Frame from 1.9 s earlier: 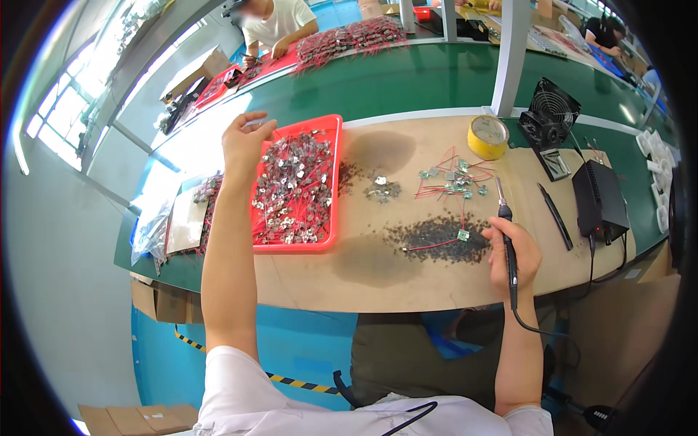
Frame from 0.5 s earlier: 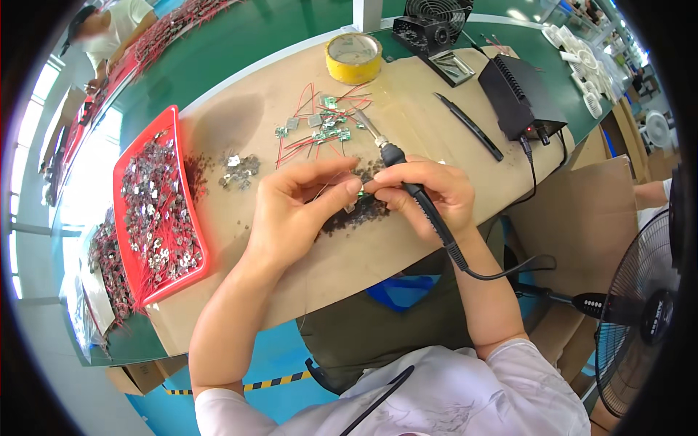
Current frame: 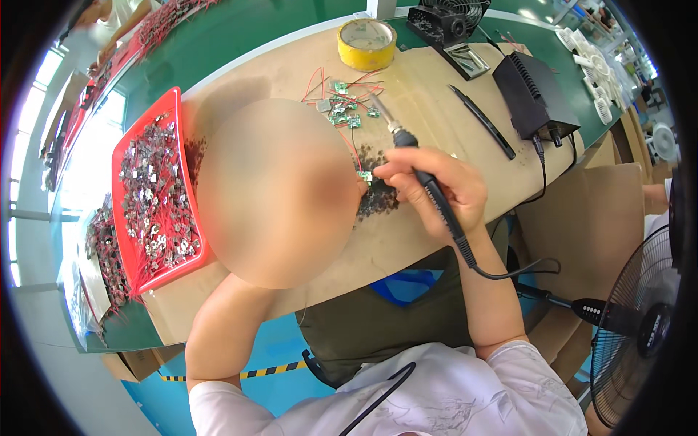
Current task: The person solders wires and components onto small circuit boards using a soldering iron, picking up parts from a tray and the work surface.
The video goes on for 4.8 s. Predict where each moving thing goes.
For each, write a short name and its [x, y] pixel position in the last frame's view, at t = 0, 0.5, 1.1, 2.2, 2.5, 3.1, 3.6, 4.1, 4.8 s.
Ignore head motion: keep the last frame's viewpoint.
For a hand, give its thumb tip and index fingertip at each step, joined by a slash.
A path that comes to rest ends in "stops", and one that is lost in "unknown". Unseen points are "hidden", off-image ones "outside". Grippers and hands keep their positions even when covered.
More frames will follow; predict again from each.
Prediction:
black soldering iron: [428, 181] [477, 204] [466, 208] [466, 210] [474, 213] [475, 197] [423, 172] [381, 143] [392, 138]
thin solder wire: [338, 183] [355, 176] [356, 172] [356, 172] [356, 172] [355, 173] [354, 175] [347, 181] [352, 181]
right hand: [386, 183]/[383, 160] [445, 181]/[442, 175] [421, 190]/[417, 186] [422, 193]/[418, 188] [426, 195]/[422, 190] [434, 171]/[432, 163] [393, 168]/[386, 139] [352, 142]/[366, 126] [361, 136]/[371, 118]

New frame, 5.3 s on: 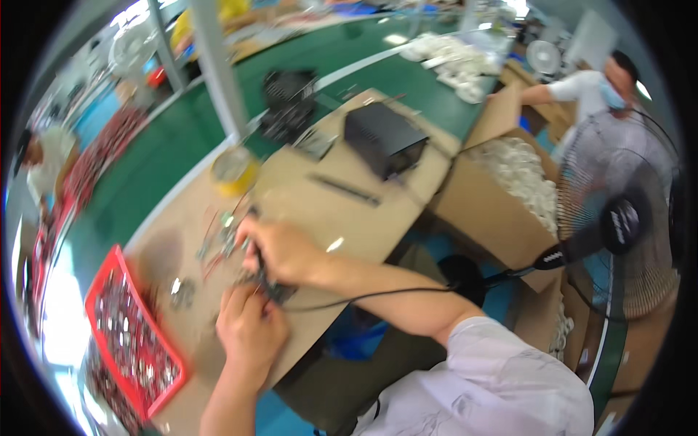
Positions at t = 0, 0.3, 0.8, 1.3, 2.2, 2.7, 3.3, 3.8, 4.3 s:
black soldering iron: [257, 253] [265, 247] [357, 115] [418, 62] [283, 271] [305, 243] [304, 247] [306, 250] [272, 232]
left hand: [265, 303]/[266, 299] [273, 299]/[267, 294] [269, 289]/[259, 279] [273, 287]/[266, 277] [241, 294]/[243, 282] [165, 322]/[159, 296] [139, 372]/[135, 372] [117, 366]/[117, 369] [175, 328]/[175, 326]
right hand: [247, 260]/[245, 240] [253, 251]/[251, 233] [329, 110]/[342, 90] [403, 48]/[418, 44] [258, 265]/[254, 255] [279, 237]/[277, 236] [273, 236]/[271, 235] [273, 239]/[272, 236] [256, 236]/[247, 222]

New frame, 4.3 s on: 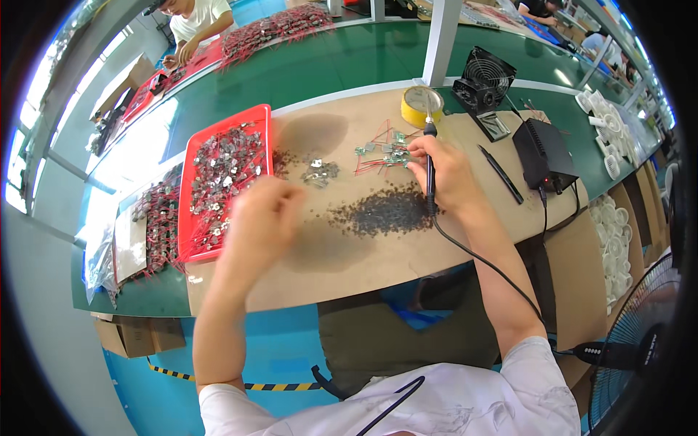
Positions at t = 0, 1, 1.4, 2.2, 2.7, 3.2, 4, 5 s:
black soldering iron: [430, 169] [441, 215] [451, 216] [462, 214] [463, 212] [447, 216] [458, 212] [431, 222]
red wire with metal contact tab: hidden [377, 217] [377, 217] [374, 217] [369, 217] [369, 220] [370, 225] [387, 189]
thin solder wire: hidden [370, 161] [364, 193] [355, 199] [349, 203] [368, 215] hidden [360, 161]
left hand: [295, 195]/[295, 194] [380, 180]/[378, 163] [369, 195]/[367, 190] [376, 225]/[377, 217] [356, 213]/[358, 205] [363, 230]/[365, 225] [344, 219]/[339, 217] [377, 178]/[366, 177]
right hand: [413, 165]/[415, 149] [424, 206]/[424, 192] [430, 200]/[430, 192] [440, 195]/[441, 189] [439, 192]/[442, 186] [432, 201]/[434, 194] [435, 196]/[438, 191] [398, 208]/[411, 195]

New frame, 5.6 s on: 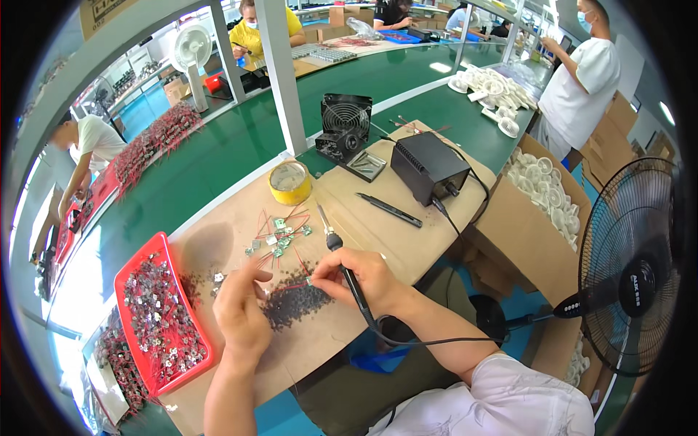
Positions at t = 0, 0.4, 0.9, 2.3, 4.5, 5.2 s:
black soldering iron: [351, 278] [352, 280] [356, 273] [391, 277] [383, 284] [366, 255]
thin solder wire: [265, 256] hidden hidden [306, 278] stops
left hand: [249, 275]/[249, 257] [307, 297]/[305, 288] stops
right hand: [319, 282]/[321, 270] [318, 288]/[322, 275] [323, 282]/[324, 270] [370, 268]/[362, 266] [358, 281]/[352, 277] [343, 257]/[338, 247]

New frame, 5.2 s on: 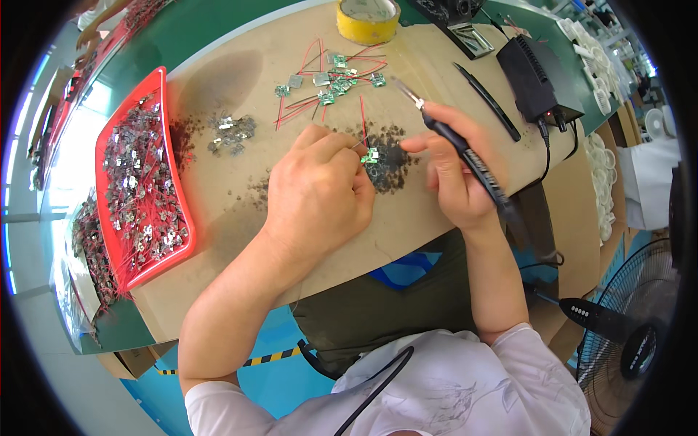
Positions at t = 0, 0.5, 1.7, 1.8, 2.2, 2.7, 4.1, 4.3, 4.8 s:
black soldering iron: [464, 149] [422, 169] [422, 166] [425, 167] [427, 165] [422, 170] [439, 175] [428, 176] [436, 170]
small green circuit board with red wires: [370, 156] [371, 146] [367, 160] [367, 160] [367, 160] [367, 160] [383, 155] [382, 158] [389, 162]
left hand: [349, 170]/[353, 167] [360, 176]/[356, 173] [140, 130]/[135, 131] [134, 129]/[130, 129] [118, 133]/[116, 133] [138, 134]/[132, 132] [354, 170]/[347, 166] [349, 174]/[343, 167] [125, 149]/[116, 154]
right hand: [427, 138]/[426, 120] [385, 160]/[382, 140] [396, 142]/[394, 131] [397, 142]/[396, 132] [399, 142]/[395, 132] [395, 144]/[392, 135] [391, 161]/[407, 137] [389, 159]/[401, 143] [395, 151]/[414, 133]

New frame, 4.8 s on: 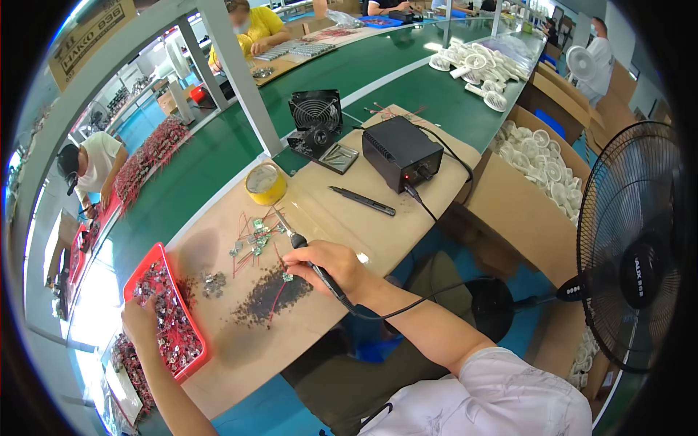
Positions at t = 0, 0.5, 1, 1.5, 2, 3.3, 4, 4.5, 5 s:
black soldering iron: [320, 270] [330, 257] [327, 260] [315, 272] [312, 277] [310, 283] [313, 280] [321, 271] [331, 252]
left hand: [150, 296]/[144, 299] [289, 268]/[283, 259] [284, 267]/[281, 262] [285, 282]/[281, 280] [288, 288]/[282, 282] [285, 291]/[280, 291] [284, 293]/[278, 295] [276, 289]/[270, 289] [282, 291]/[275, 292]
right hand: [294, 269]/[291, 257] [299, 257]/[300, 241] [297, 261]/[298, 245] [295, 276]/[288, 263] [296, 280]/[285, 267] [297, 279]/[282, 269] [298, 278]/[285, 268] [296, 268]/[289, 253] [302, 254]/[303, 234]

